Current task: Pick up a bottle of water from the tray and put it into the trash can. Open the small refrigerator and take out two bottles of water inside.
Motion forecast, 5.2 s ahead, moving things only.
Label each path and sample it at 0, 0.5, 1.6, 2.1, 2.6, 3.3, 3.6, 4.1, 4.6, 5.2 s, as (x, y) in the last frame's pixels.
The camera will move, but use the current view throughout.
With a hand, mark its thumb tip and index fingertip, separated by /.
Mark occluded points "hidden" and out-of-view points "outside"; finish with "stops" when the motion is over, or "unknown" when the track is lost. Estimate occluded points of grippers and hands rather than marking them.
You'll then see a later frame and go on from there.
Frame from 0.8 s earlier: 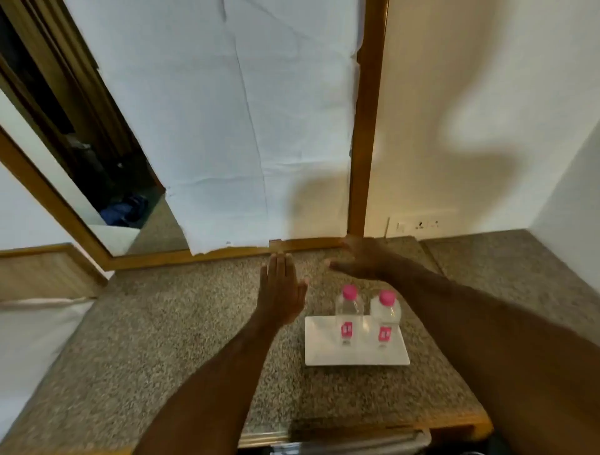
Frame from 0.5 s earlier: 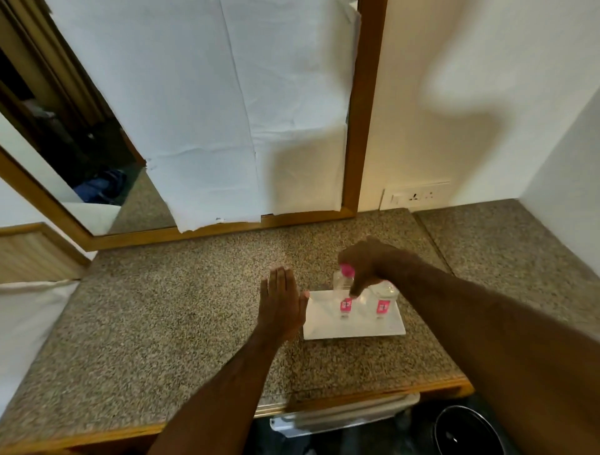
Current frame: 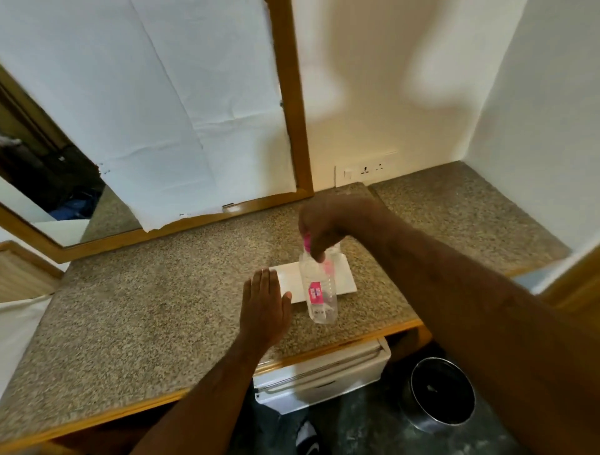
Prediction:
clear water bottle with pink cap: (318, 284) (439, 353) hidden (444, 407) stops
white mini refrigerator door: (323, 377) (323, 377) (323, 377) (328, 377) (334, 375) (377, 441) (407, 438) (431, 435) (426, 438) (426, 438)
clear water bottle with pink cap: hidden hidden hidden hidden hidden (364, 380) (364, 380) (376, 379) (364, 398) (347, 424)
clear water bottle with pink cap: hidden hidden hidden hidden hidden (375, 404) (375, 404) (375, 404) (396, 409) outside
left hand: (287, 293)/(271, 275) (414, 309)/(405, 288) (382, 342)/(384, 319) (288, 403)/(284, 385) (284, 403)/(280, 391) (329, 438)/(328, 421) (367, 427)/(370, 409) (374, 406)/(384, 401) (377, 401)/(381, 400) (361, 441)/(363, 429)
right hand: (316, 260)/(312, 249) (453, 340)/(456, 337) (399, 411)/(395, 412) (317, 384)/(317, 375) (303, 394)/(306, 381) outside outside (418, 453)/(440, 453) (387, 422)/(395, 408) outside

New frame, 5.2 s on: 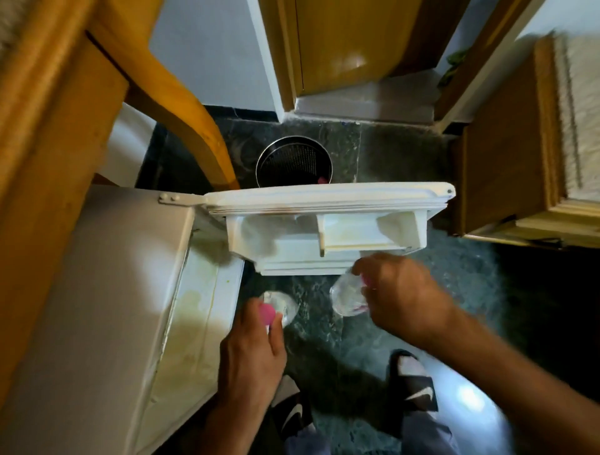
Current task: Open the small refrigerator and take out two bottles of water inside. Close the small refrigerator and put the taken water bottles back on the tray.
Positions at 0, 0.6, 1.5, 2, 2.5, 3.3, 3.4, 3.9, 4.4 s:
white mini refrigerator door: (323, 220) (329, 207) (323, 197) (318, 198) (329, 226) (202, 351) (200, 340) (162, 339) hidden
clear water bottle with pink cap: (277, 309) (305, 305) (277, 315) (308, 304) (311, 317) outside outside (193, 421) outside
clear water bottle with pink cap: (351, 294) (377, 281) (410, 266) (440, 164) (459, 231) hidden hidden hidden (44, 321)
left hand: (280, 321)/(268, 308) (319, 307)/(298, 300) (278, 318)/(261, 311) (322, 304)/(303, 299) (328, 333)/(308, 326) outside outside outside unknown
right hand: (375, 293)/(359, 275) (408, 187)/(376, 182) (430, 244)/(391, 204) (423, 148)/(401, 124) (440, 206)/(427, 194) (240, 350)/(192, 347) (235, 350)/(190, 340) (198, 362)/(154, 333) unknown

